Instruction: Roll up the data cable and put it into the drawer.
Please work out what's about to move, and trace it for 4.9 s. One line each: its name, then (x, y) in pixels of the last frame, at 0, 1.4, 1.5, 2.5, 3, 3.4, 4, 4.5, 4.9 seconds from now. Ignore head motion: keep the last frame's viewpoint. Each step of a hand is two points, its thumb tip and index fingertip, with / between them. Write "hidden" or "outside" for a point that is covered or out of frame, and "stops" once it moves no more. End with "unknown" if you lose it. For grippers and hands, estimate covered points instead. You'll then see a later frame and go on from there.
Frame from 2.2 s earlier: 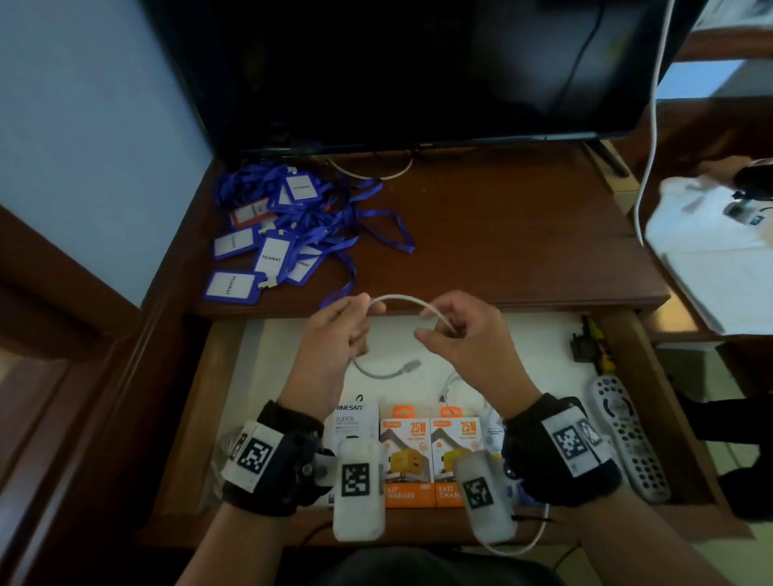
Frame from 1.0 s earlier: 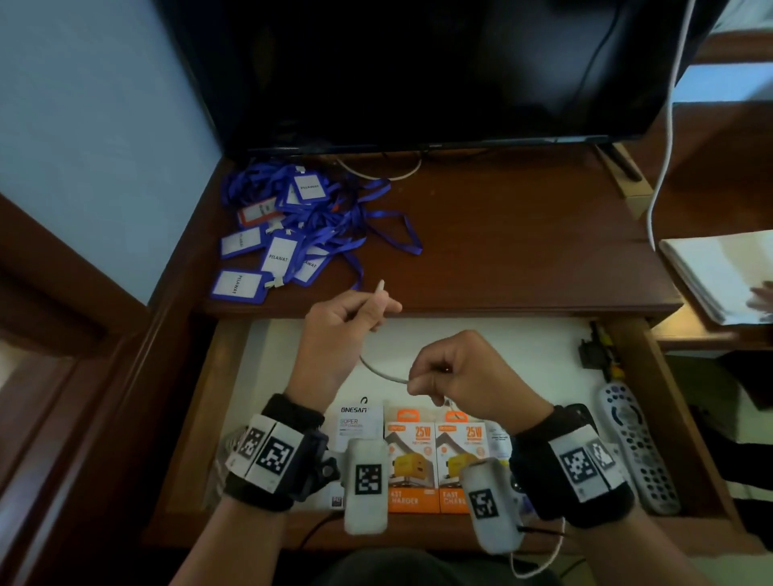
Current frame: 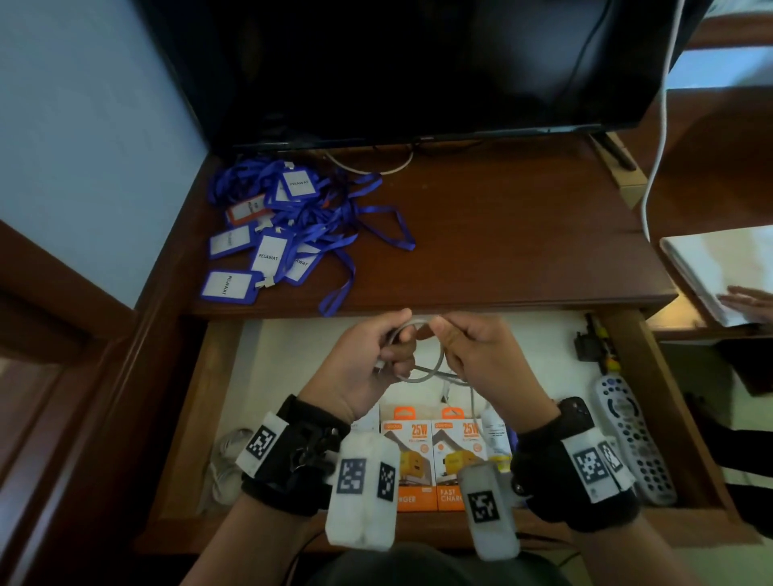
white data cable: (419, 352) (377, 272) (379, 280) (398, 369) (422, 355) (356, 329) (404, 308) (392, 306) (337, 275)
left hand: (407, 309)/(405, 339) (289, 263)/(289, 284) (284, 264)/(286, 284) (400, 308)/(415, 322) (389, 334)/(380, 359) (347, 281)/(337, 310) (388, 274)/(366, 307) (356, 279)/(343, 315) (284, 260)/(296, 285)
right hand: (434, 316)/(417, 334) (453, 331)/(460, 330) (464, 325)/(471, 329) (409, 387)/(405, 383) (459, 360)/(462, 362) (514, 297)/(524, 312) (454, 286)/(409, 316) (450, 318)/(460, 333) (432, 347)/(447, 356)

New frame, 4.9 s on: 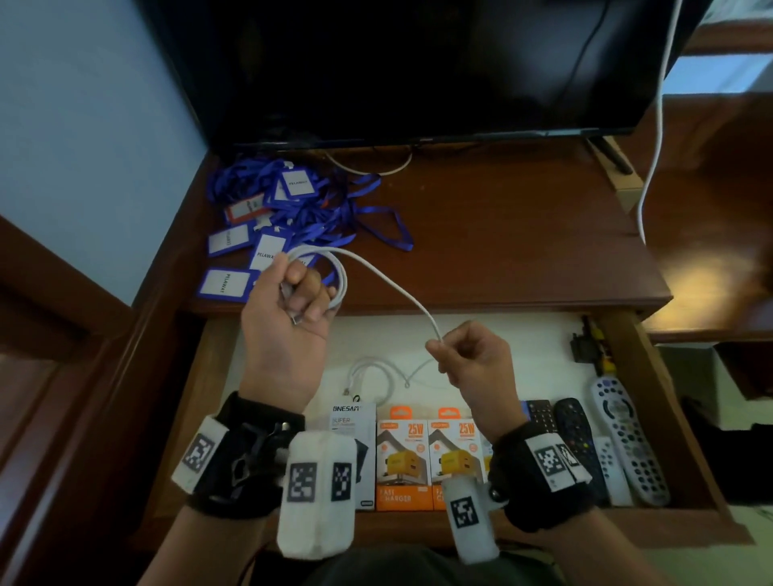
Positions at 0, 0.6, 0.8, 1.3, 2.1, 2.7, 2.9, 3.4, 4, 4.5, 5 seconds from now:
white data cable: (336, 273) (390, 326) (417, 329) (432, 344) (413, 352) (332, 283) (354, 310) (406, 343) (376, 289) (342, 278) (404, 331)
left hand: (283, 257)/(294, 282) (385, 294)/(397, 320) (406, 312)/(416, 337) (415, 314)/(426, 350) (394, 319)/(389, 346) (305, 265)/(323, 286) (340, 282)/(359, 310) (392, 316)/(405, 348) (341, 264)/(350, 292) (321, 261)/(341, 287) (398, 309)/(413, 340)
right hand: (429, 345)/(443, 355) (413, 348)/(416, 368) (451, 318)/(447, 344) (443, 320)/(426, 324) (425, 330)/(425, 354) (380, 379)/(377, 384) (366, 381)/(362, 388) (429, 316)/(420, 328) (399, 356)/(408, 367) (370, 375)/(374, 386) (420, 327)/(426, 357)

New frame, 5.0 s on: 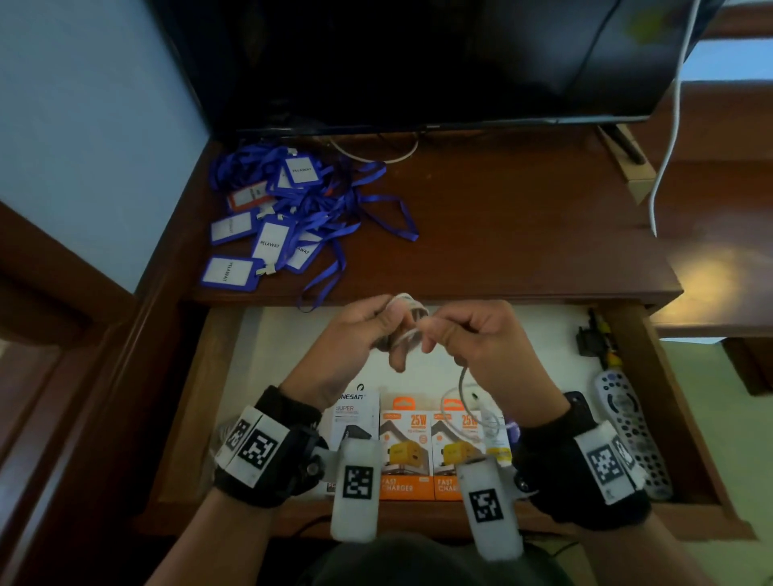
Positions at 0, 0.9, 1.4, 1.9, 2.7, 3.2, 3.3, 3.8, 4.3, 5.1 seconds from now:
white data cable: (408, 323) (356, 294) (393, 309) (429, 336) (392, 337) (356, 297) (359, 298) (377, 314) (403, 336) (427, 364)
left hand: (402, 300)/(418, 332) (326, 271)/(330, 284) (375, 279)/(385, 313) (425, 316)/(443, 334) (395, 318)/(379, 336) (332, 276)/(333, 296) (339, 278)/(336, 295) (361, 283)/(371, 317) (397, 306)/(415, 347) (435, 343)/(437, 378)
right hand: (425, 319)/(431, 349) (445, 348)/(459, 358) (407, 371)/(413, 381) (451, 322)/(454, 347) (466, 357)/(481, 379) (462, 345)/(466, 357) (449, 358)/(459, 367) (416, 374)/(418, 390) (452, 345)/(449, 366) (443, 346)/(446, 363)

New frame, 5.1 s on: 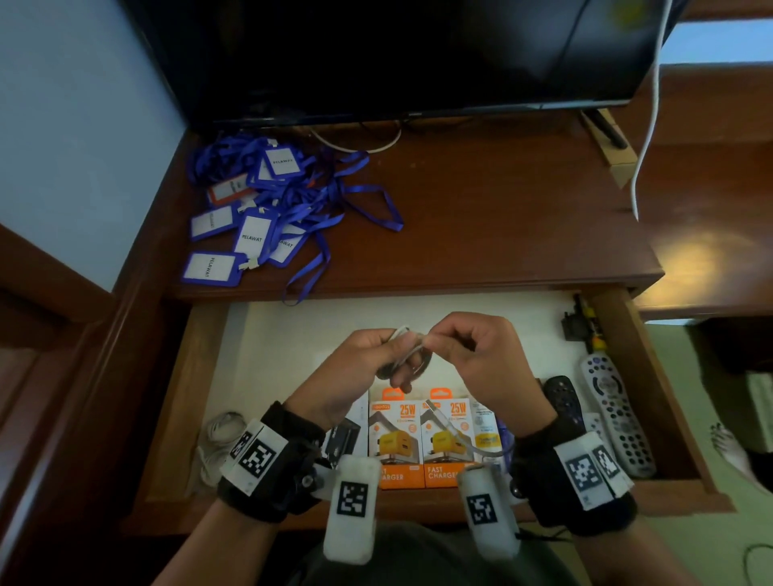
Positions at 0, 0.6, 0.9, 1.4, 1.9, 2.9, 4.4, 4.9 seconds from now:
white data cable: (411, 353) (372, 335) (390, 331) (362, 302) (364, 289) (379, 292) (407, 362) (416, 348)
left hand: (417, 331)/(420, 366) (358, 309)/(369, 337) (379, 307)/(378, 327) (334, 276)/(334, 305) (357, 263)/(371, 291) (367, 267)/(384, 285) (428, 312)/(410, 354) (417, 335)/(419, 316)
right hand: (426, 334)/(429, 351) (451, 351)/(461, 362) (434, 352)/(427, 356) (420, 342)/(427, 353) (398, 364)/(403, 385) (430, 346)/(416, 355) (400, 355)/(397, 333) (422, 347)/(432, 348)

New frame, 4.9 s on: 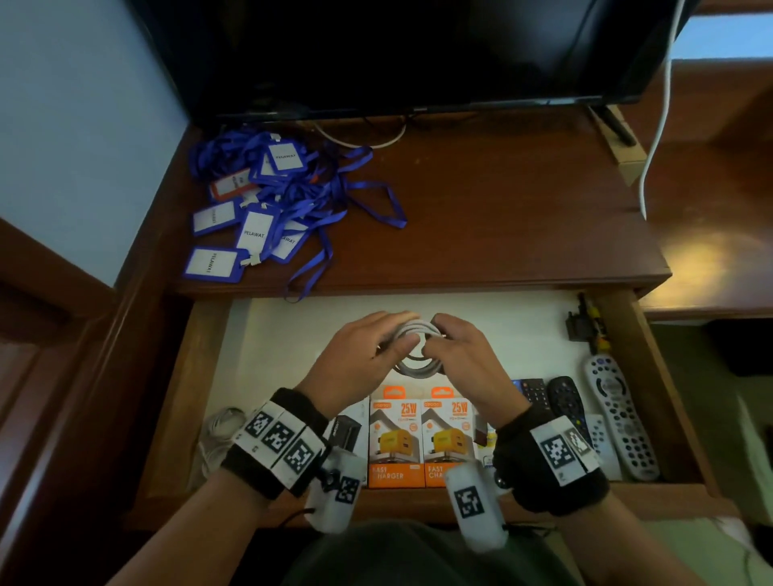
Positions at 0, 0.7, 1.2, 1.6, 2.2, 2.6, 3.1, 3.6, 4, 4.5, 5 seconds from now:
white data cable: (418, 348) (403, 340) (400, 365) (394, 347) (400, 352) (403, 364) (409, 363) (411, 353) (418, 361) (415, 351) (398, 402)
left hand: (419, 335)/(421, 315) (394, 310)/(416, 310) (410, 324)/(424, 341) (391, 308)/(414, 318) (402, 324)/(421, 320) (404, 325)/(426, 335) (412, 327)/(428, 324) (420, 337)/(422, 321) (416, 353)/(423, 337) (412, 344)/(417, 329) (405, 397)/(409, 390)
right hand: (424, 347)/(434, 348) (420, 331)/(431, 322) (400, 352)/(421, 339) (403, 359)/(411, 358) (403, 364)/(412, 366) (401, 346)/(410, 336) (414, 338)/(430, 362) (424, 334)/(444, 354) (425, 341)/(435, 359) (429, 332)/(429, 347) (429, 371)/(429, 373)

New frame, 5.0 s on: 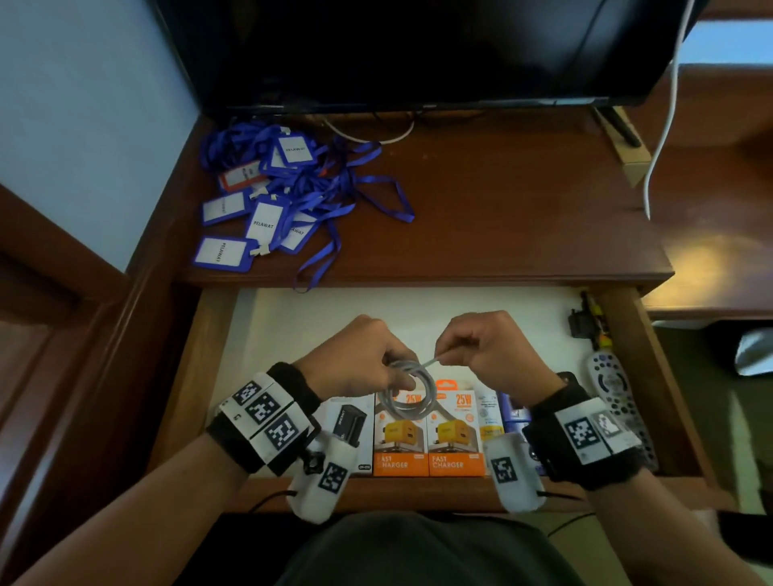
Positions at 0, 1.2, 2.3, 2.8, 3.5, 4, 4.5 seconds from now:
white data cable: (408, 388) (435, 351) (419, 338) (426, 316) (437, 307) (442, 304) (422, 313)
left hand: (415, 383)/(418, 376) (431, 335)/(437, 321) (418, 323)/(413, 313) (423, 299)/(416, 288) (429, 307)/(423, 303) (432, 304)/(431, 305) (411, 302)/(414, 307)
right hand: (439, 358)/(439, 359) (440, 350)/(440, 336) (426, 355)/(435, 375) (454, 336)/(446, 346) (453, 312)/(453, 310) (451, 314)/(441, 295) (436, 310)/(435, 310)

